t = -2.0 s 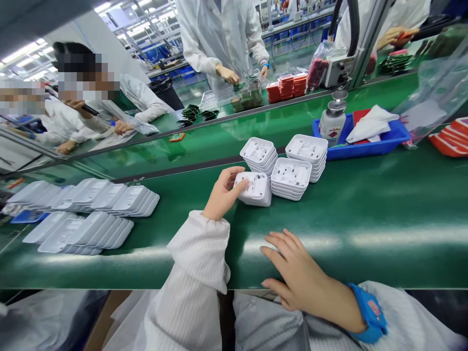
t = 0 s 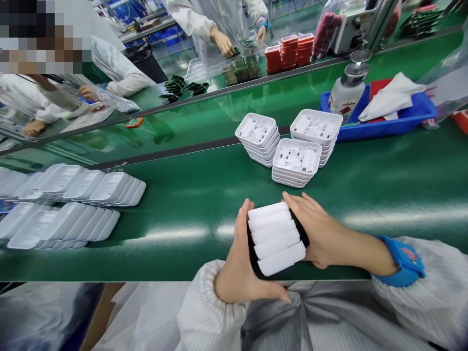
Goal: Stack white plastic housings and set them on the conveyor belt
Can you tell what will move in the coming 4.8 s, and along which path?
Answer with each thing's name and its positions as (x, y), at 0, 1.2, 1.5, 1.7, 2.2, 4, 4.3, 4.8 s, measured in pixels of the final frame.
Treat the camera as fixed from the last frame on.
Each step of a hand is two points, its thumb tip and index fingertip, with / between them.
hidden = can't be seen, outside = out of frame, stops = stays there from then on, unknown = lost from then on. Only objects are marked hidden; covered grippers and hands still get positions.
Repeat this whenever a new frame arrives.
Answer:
stack of white plastic housings: (276, 238) (275, 235) (275, 235) (276, 235) (284, 237) (262, 229) (289, 225) (294, 220)
left hand: (290, 309)/(242, 210) (293, 274)/(265, 203) (288, 270)/(264, 205) (293, 280)/(264, 205) (296, 275)/(258, 201) unknown
right hand: (301, 250)/(284, 193) (303, 245)/(283, 193) (304, 246)/(284, 192) (300, 245)/(285, 192) (293, 283)/(292, 191) (303, 251)/(263, 216) (312, 244)/(287, 199) (341, 228)/(311, 177)

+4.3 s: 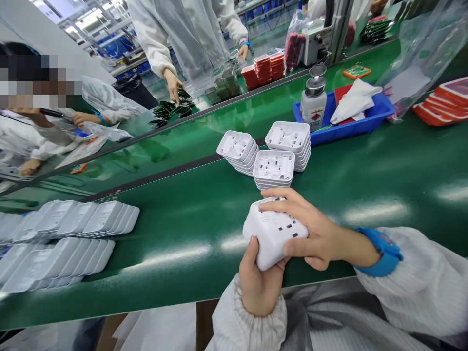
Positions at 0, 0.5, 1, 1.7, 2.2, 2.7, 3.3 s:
stack of white plastic housings: (274, 232) (278, 226) (284, 225) (283, 219) (293, 214) (274, 230) (270, 231)
left hand: (252, 231)/(262, 214) (256, 226)/(280, 216) (256, 230)/(278, 221) (253, 227)/(279, 217) (253, 227)/(278, 218) (265, 230)/(279, 214) (265, 232)/(279, 216)
right hand: (282, 250)/(262, 210) (301, 232)/(279, 187) (315, 215)/(297, 171) (291, 241)/(284, 180) unknown

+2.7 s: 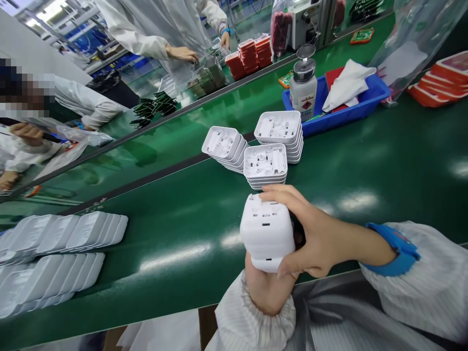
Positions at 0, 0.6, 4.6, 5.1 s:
stack of white plastic housings: (265, 165) (265, 165) (255, 188) (264, 206)
right hand: (277, 269)/(259, 197) (286, 276)/(258, 196) (270, 224)/(261, 167) (272, 238)/(254, 212)

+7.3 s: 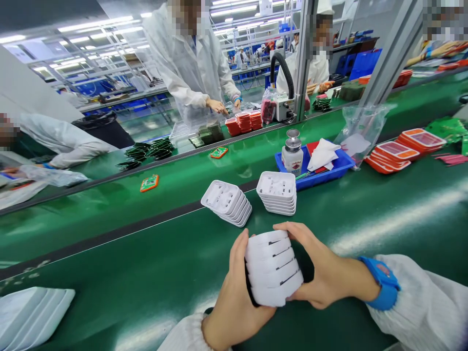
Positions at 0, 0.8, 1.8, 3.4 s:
right hand: (292, 290)/(283, 225) (293, 294)/(277, 229) (296, 309)/(271, 227) (283, 319)/(261, 253)

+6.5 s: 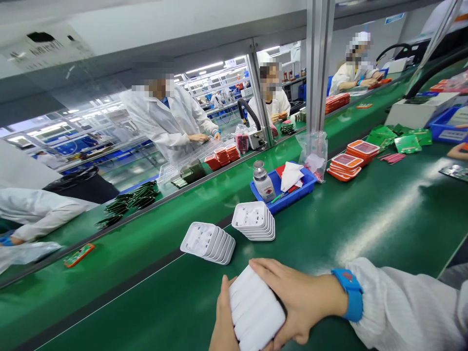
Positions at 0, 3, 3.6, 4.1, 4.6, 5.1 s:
right hand: outside/(248, 262) outside/(248, 262) outside/(249, 260) outside/(253, 257) (275, 350)/(250, 259) outside/(250, 262)

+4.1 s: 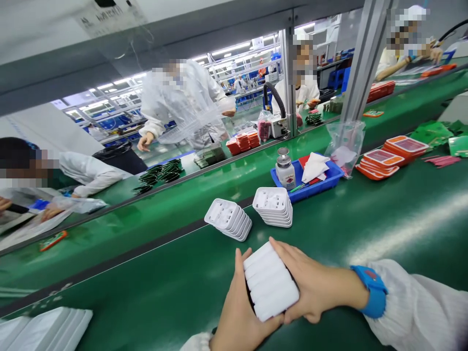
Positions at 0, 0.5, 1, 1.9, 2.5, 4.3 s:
left hand: (285, 312)/(236, 251) (284, 306)/(237, 248) (281, 306)/(246, 252) (280, 307)/(236, 257) (278, 307)/(239, 262) unknown
right hand: (291, 328)/(269, 239) (285, 321)/(267, 239) (287, 326)/(267, 242) (294, 327)/(270, 239) (293, 324)/(272, 244) outside

